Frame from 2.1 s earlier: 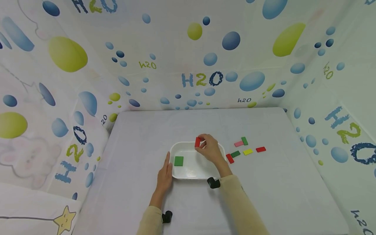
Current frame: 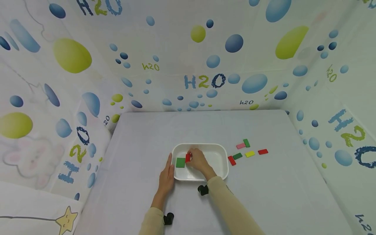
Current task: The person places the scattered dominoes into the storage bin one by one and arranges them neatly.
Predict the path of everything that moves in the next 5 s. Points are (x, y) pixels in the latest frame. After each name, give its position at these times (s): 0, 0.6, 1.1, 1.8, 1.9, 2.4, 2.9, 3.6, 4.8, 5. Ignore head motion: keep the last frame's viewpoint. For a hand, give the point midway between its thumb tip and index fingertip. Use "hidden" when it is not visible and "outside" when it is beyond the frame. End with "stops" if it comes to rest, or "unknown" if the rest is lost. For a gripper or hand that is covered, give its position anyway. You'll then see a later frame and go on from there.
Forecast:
right hand: (183, 159) (183, 162) (182, 163) (182, 163) (182, 163) (184, 160) (187, 152) (216, 139) (248, 149) (247, 151)

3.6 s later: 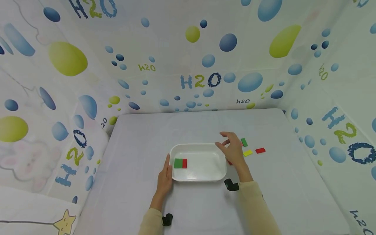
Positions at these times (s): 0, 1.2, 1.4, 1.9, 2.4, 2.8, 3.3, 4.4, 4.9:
yellow domino: (248, 153) (248, 153) (248, 153) (248, 153) (247, 153) (248, 154) (249, 154) (247, 143) (240, 136)
right hand: (213, 138) (245, 148) (244, 150) (244, 152) (244, 154) (244, 154) (245, 154) (243, 143) (235, 136)

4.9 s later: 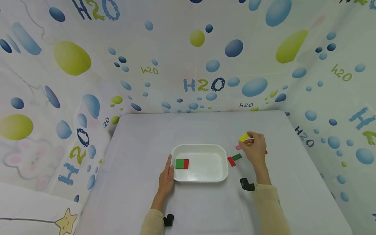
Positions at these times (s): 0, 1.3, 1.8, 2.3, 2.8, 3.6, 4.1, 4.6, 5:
yellow domino: (244, 138) (201, 144) (193, 152) (190, 160) (189, 164) stops
right hand: (238, 137) (196, 145) (187, 153) (185, 161) (184, 164) stops

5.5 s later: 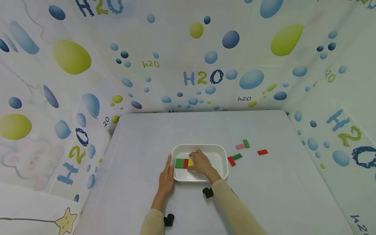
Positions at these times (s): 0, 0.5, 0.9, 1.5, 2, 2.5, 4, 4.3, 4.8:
right hand: (184, 163) (184, 159) (187, 153) (208, 138) (234, 131) (250, 131) (259, 153) stops

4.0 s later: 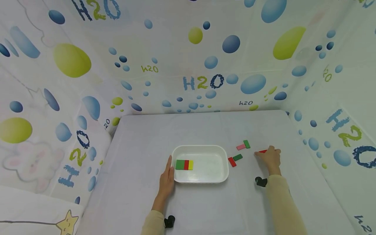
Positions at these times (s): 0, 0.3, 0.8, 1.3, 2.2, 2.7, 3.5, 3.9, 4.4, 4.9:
red domino: (263, 152) (263, 152) (263, 152) (266, 152) (263, 143) (260, 136) (242, 131) (230, 132) (216, 135) (206, 141)
right hand: (259, 151) (259, 153) (259, 153) (261, 153) (258, 142) (255, 134) (237, 131) (225, 131) (210, 135) (200, 141)

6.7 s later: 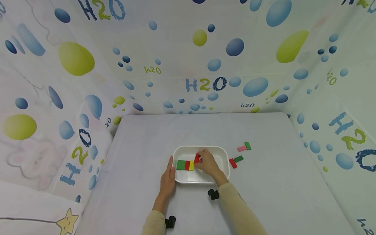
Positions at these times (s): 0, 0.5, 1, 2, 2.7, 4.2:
right hand: (191, 160) (190, 163) (190, 164) (190, 165) (190, 165) (200, 146)

